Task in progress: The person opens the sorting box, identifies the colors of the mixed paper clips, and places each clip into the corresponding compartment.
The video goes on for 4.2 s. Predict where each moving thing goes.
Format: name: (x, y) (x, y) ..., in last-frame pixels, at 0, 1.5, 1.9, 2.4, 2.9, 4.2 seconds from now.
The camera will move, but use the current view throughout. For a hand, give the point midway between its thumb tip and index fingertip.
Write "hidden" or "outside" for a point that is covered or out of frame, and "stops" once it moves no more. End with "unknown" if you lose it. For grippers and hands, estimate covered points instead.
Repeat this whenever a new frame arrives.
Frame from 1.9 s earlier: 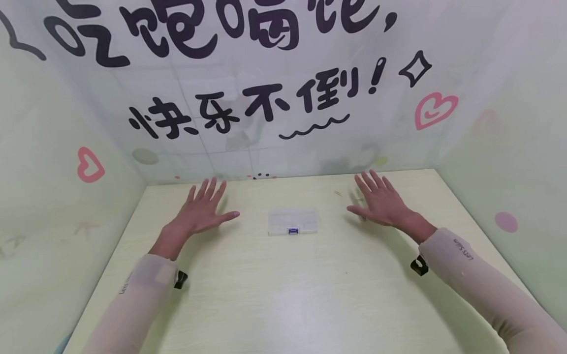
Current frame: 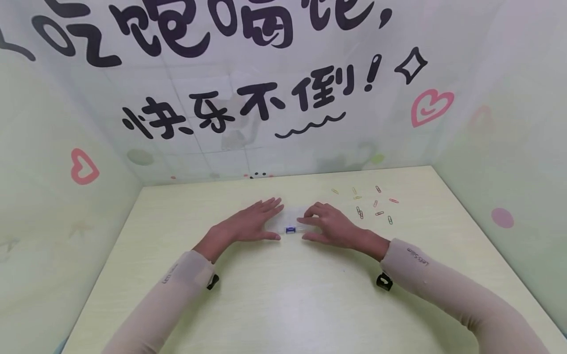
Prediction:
right hand: (292, 229) (286, 230) (285, 230) (286, 230) (288, 237) (304, 215)

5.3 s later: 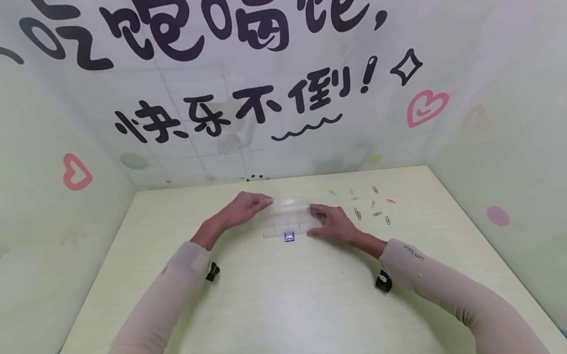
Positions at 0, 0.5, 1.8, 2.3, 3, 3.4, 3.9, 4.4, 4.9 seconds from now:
left hand: (264, 201) (259, 188) unknown
right hand: (300, 220) (300, 220) (299, 220) (306, 220) (335, 212) (349, 212) (352, 216) (351, 217) (351, 221)

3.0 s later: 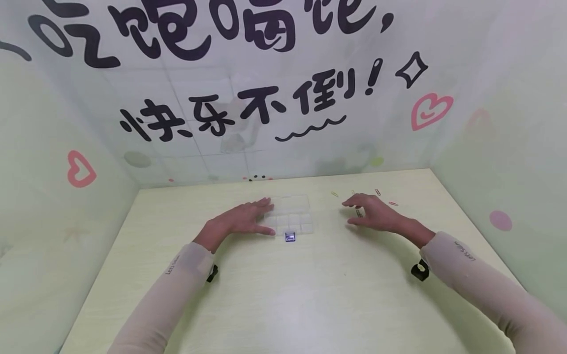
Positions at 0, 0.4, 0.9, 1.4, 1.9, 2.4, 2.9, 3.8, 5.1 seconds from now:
red paper clip: (361, 216) (361, 216) (361, 216) (362, 218) (361, 222) (358, 225) (352, 222) (318, 209) (306, 216)
right hand: (338, 214) (352, 214) (355, 218) (354, 219) (353, 223) (354, 225) (347, 222) (314, 209) (313, 210)

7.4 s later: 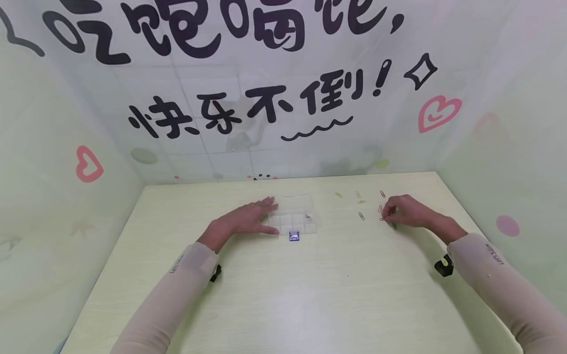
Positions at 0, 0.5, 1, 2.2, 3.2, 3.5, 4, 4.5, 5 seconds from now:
red paper clip: (383, 218) (382, 218) (379, 217) (330, 211) (311, 216) stops
right hand: (376, 219) (376, 219) (373, 216) (324, 211) (304, 212) (311, 208) (330, 201) (352, 197) (366, 193)

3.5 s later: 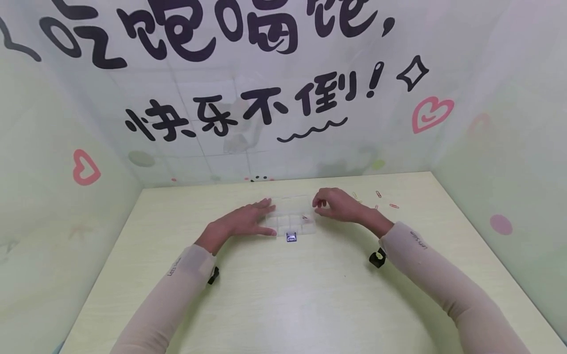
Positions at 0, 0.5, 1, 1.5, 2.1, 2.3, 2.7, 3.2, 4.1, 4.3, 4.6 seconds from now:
right hand: (307, 209) (326, 202) (348, 197) (362, 193) (371, 193) (371, 193) (369, 193) (371, 195) (371, 198) (371, 198) (366, 197)

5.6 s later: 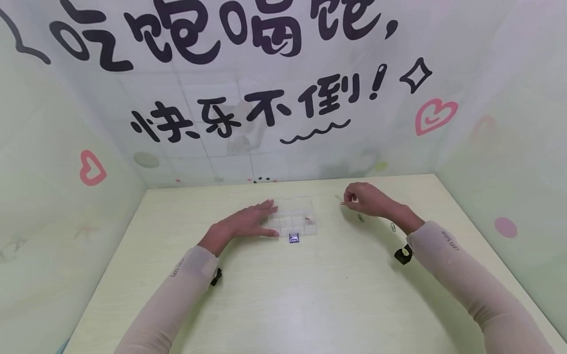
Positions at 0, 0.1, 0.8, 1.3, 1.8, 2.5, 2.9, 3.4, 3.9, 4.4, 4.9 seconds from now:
red paper clip: (343, 203) (340, 204) (319, 208) (310, 212) stops
right hand: (338, 204) (335, 205) (315, 209) (306, 213) (301, 214) (323, 205) (337, 206) (351, 212) (352, 215) stops

